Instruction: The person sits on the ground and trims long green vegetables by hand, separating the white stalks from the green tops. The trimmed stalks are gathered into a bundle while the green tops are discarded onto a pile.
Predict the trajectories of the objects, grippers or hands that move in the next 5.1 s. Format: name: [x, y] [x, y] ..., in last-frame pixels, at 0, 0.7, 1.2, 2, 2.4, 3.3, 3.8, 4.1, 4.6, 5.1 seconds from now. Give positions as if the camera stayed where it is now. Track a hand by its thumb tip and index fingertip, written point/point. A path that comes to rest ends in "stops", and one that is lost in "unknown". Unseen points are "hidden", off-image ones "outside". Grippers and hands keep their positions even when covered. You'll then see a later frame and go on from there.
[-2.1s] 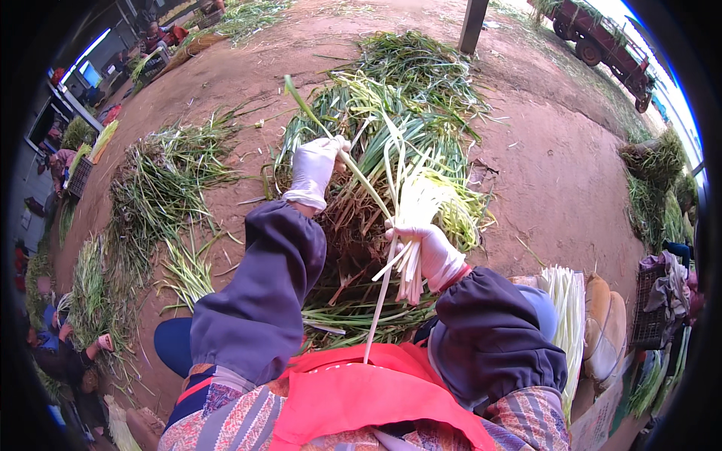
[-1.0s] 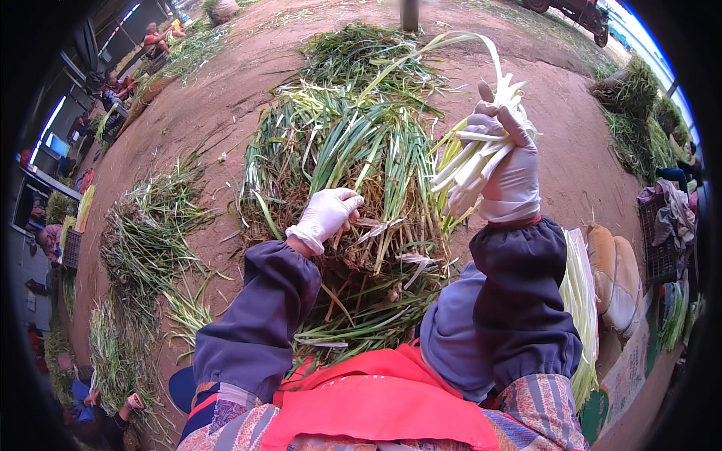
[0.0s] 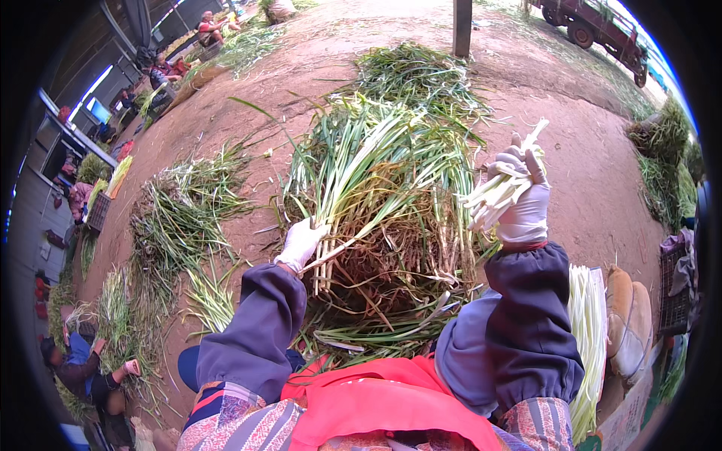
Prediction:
bundle of trimmed white stalks: [504, 186] [386, 210] [380, 216] [399, 223] [395, 223] [384, 227] [383, 235] [401, 218] [413, 210] [396, 238]
handful of leafy green stalks: [336, 192] [341, 213] [339, 211] [338, 222] [343, 212] [331, 226] [324, 238] [334, 207] stops
left hand: [328, 227]/[326, 223] [334, 248]/[338, 243] [340, 215]/[346, 214] [367, 249]/[370, 254] [365, 230]/[370, 229] [353, 254]/[354, 251] [346, 257]/[346, 259] [312, 309]/[311, 310] [356, 273]/[354, 262] [381, 257]/[374, 286]
right hand: [531, 150]/[515, 138] [364, 205]/[365, 191] [357, 225]/[354, 226] [381, 232]/[379, 230] [379, 237]/[377, 232] [369, 237]/[361, 236] [363, 242]/[361, 239] [383, 217]/[380, 193] [397, 199]/[391, 179] [379, 247]/[372, 225]

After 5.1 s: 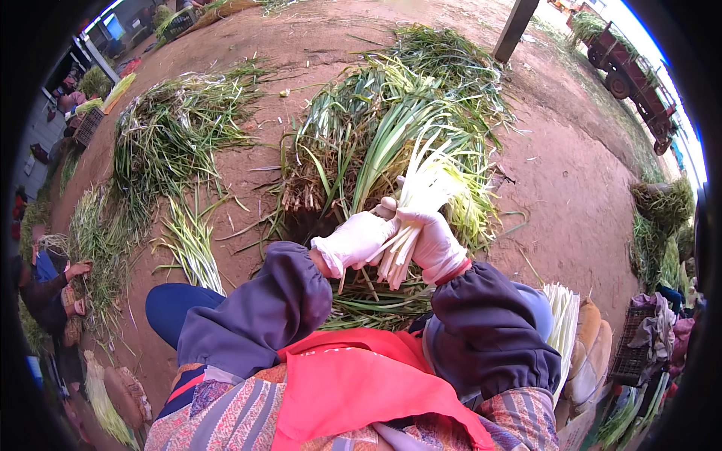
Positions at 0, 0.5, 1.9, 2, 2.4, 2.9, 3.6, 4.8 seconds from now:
bundle of trimmed white stalks: [417, 209] [433, 210] [440, 194] [438, 193] [418, 195] [399, 208] [403, 207] [414, 207]
long leafy green stalk: hidden hidden [347, 218] [345, 226] [341, 206] [362, 220] [373, 223] [388, 235]
left hand: [398, 223]/[383, 251] [388, 210]/[385, 178] [329, 215]/[330, 222] [344, 228]/[339, 234] [346, 218]/[345, 224] [367, 234]/[360, 236] [363, 216]/[364, 221] [365, 236]/[378, 235]
right hand: [402, 212]/[394, 189] [428, 209]/[415, 177] [442, 169]/[424, 153] [440, 167]/[421, 150] [408, 180]/[395, 160] [377, 210]/[372, 201] [381, 214]/[379, 218] [399, 211]/[391, 204]

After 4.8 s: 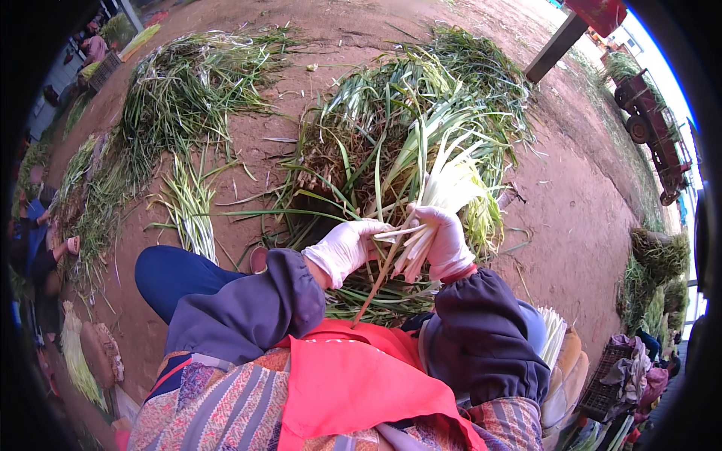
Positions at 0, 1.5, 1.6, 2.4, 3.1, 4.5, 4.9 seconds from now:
bundle of trimmed white stalks: [437, 209] [490, 194] [485, 196] [526, 195] [492, 190] [430, 197] [445, 200]
long leafy green stalk: [404, 231] [433, 203] [431, 204] hidden hidden hidden hidden
long leafy green stalk: hidden hidden hidden [403, 162] [402, 180] [398, 188] [411, 195]
left hand: [380, 228]/[393, 229] [304, 258]/[300, 250] [320, 242]/[320, 231] [381, 171]/[379, 174] [389, 184]/[377, 176] [395, 169]/[398, 166] [345, 236]/[349, 233]
right hand: [421, 210]/[413, 201] [490, 179]/[483, 146] [487, 179]/[480, 147] [532, 179]/[529, 151] [513, 163]/[500, 142] [417, 196]/[407, 183] [442, 183]/[431, 173]

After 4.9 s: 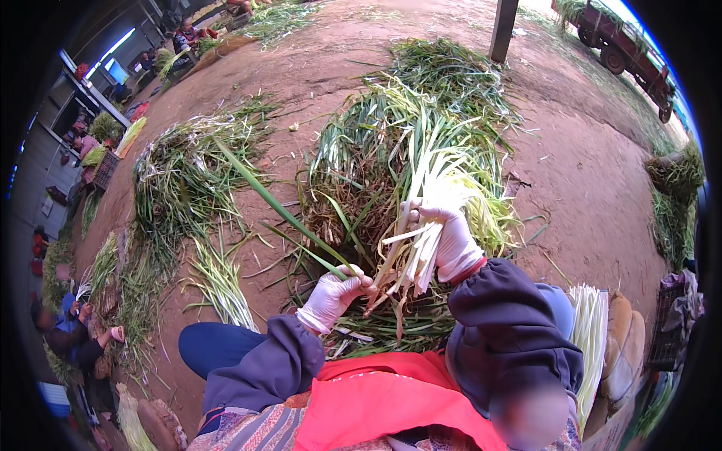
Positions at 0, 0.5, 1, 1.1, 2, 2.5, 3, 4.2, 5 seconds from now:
bundle of trimmed white stalks: [434, 220] [420, 223] [463, 225] [475, 223] [437, 210] [474, 196] [469, 201] [434, 233] [469, 236]
long leafy green stalk: [403, 225] [388, 215] [308, 200] [296, 210] [403, 209] [434, 194] [423, 195] [409, 203] hidden
left hand: [356, 281]/[359, 277] [385, 216]/[384, 215] [263, 168]/[275, 168] [253, 162]/[264, 162] [389, 229]/[384, 228] [316, 273]/[315, 265] [362, 259]/[372, 254] [392, 261]/[396, 275] [422, 286]/[429, 289]
right hand: [426, 206]/[414, 200] [408, 225]/[394, 217] [452, 221]/[441, 218] [465, 226]/[457, 219] [430, 200]/[412, 188] [478, 169]/[463, 166] [475, 166]/[462, 164] [424, 221]/[406, 220] [479, 192]/[459, 185]

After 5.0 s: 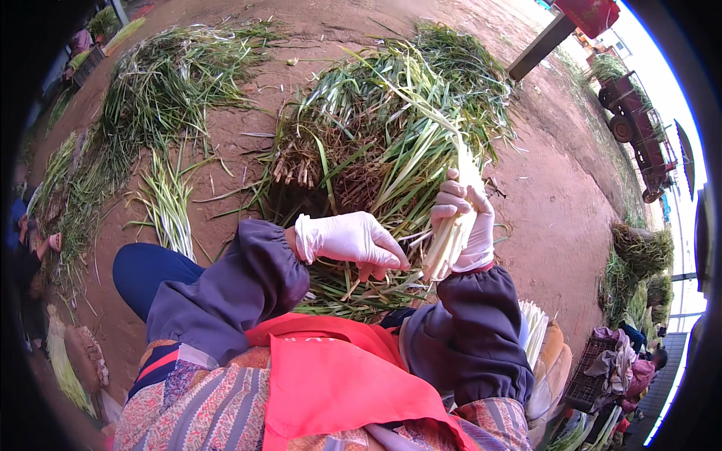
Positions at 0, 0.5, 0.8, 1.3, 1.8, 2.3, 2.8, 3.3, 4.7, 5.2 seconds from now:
bundle of trimmed white stalks: [458, 220] [514, 209] [430, 209] [432, 209] [412, 211] [437, 196] [431, 203] [423, 219] [550, 216] [546, 225]
long leafy green stalk: [397, 186] [380, 177] [379, 194] [386, 199] [385, 193] [400, 201] [352, 158] [369, 166] hidden hidden
long leafy green stalk: hidden hidden hidden hidden hidden hidden hidden hidden [428, 188] [398, 137]
left hand: [396, 255]/[399, 260] [377, 197]/[369, 194] [375, 212]/[370, 209] [374, 229]/[367, 226] [383, 198]/[384, 192] [292, 258]/[293, 264] [345, 142]/[355, 147] [368, 142]/[372, 155] [397, 221]/[397, 215] [383, 158]/[386, 151]
right hand: [482, 183]/[465, 169] [543, 184]/[536, 185] [429, 188]/[422, 181] [421, 194]/[412, 187] [401, 204]/[396, 197] [429, 187]/[421, 179] [416, 201]/[407, 179] [420, 213]/[407, 198] [580, 208]/[568, 175] [582, 222]/[575, 205]

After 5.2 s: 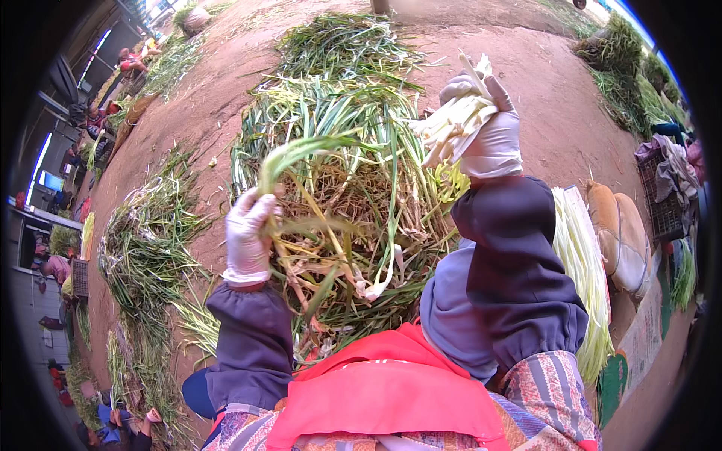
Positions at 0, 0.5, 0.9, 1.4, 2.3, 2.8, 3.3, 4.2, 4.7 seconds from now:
bundle of trimmed white stalks: [460, 118] [347, 213] [327, 232] [329, 231] [335, 222] [338, 229] [347, 228] [362, 205] [398, 203]
long leafy green stalk: [271, 180] [288, 234] [298, 239] [293, 235] [305, 224] [311, 230] [287, 242] [345, 207] [369, 208]
left hand: [269, 208]/[272, 198] [292, 245]/[300, 247] [303, 252]/[299, 246] [296, 246]/[296, 246] [278, 246]/[275, 238] [298, 229]/[308, 230] [274, 241]/[287, 233] [284, 217]/[330, 216] [345, 272]/[361, 261]
right hand: [492, 79]/[470, 71] [330, 202]/[323, 195] [313, 233]/[306, 233] [313, 235]/[302, 232] [323, 222]/[308, 219] [328, 233]/[314, 234] [338, 230]/[326, 232] [359, 185]/[343, 182] [396, 180]/[373, 178]

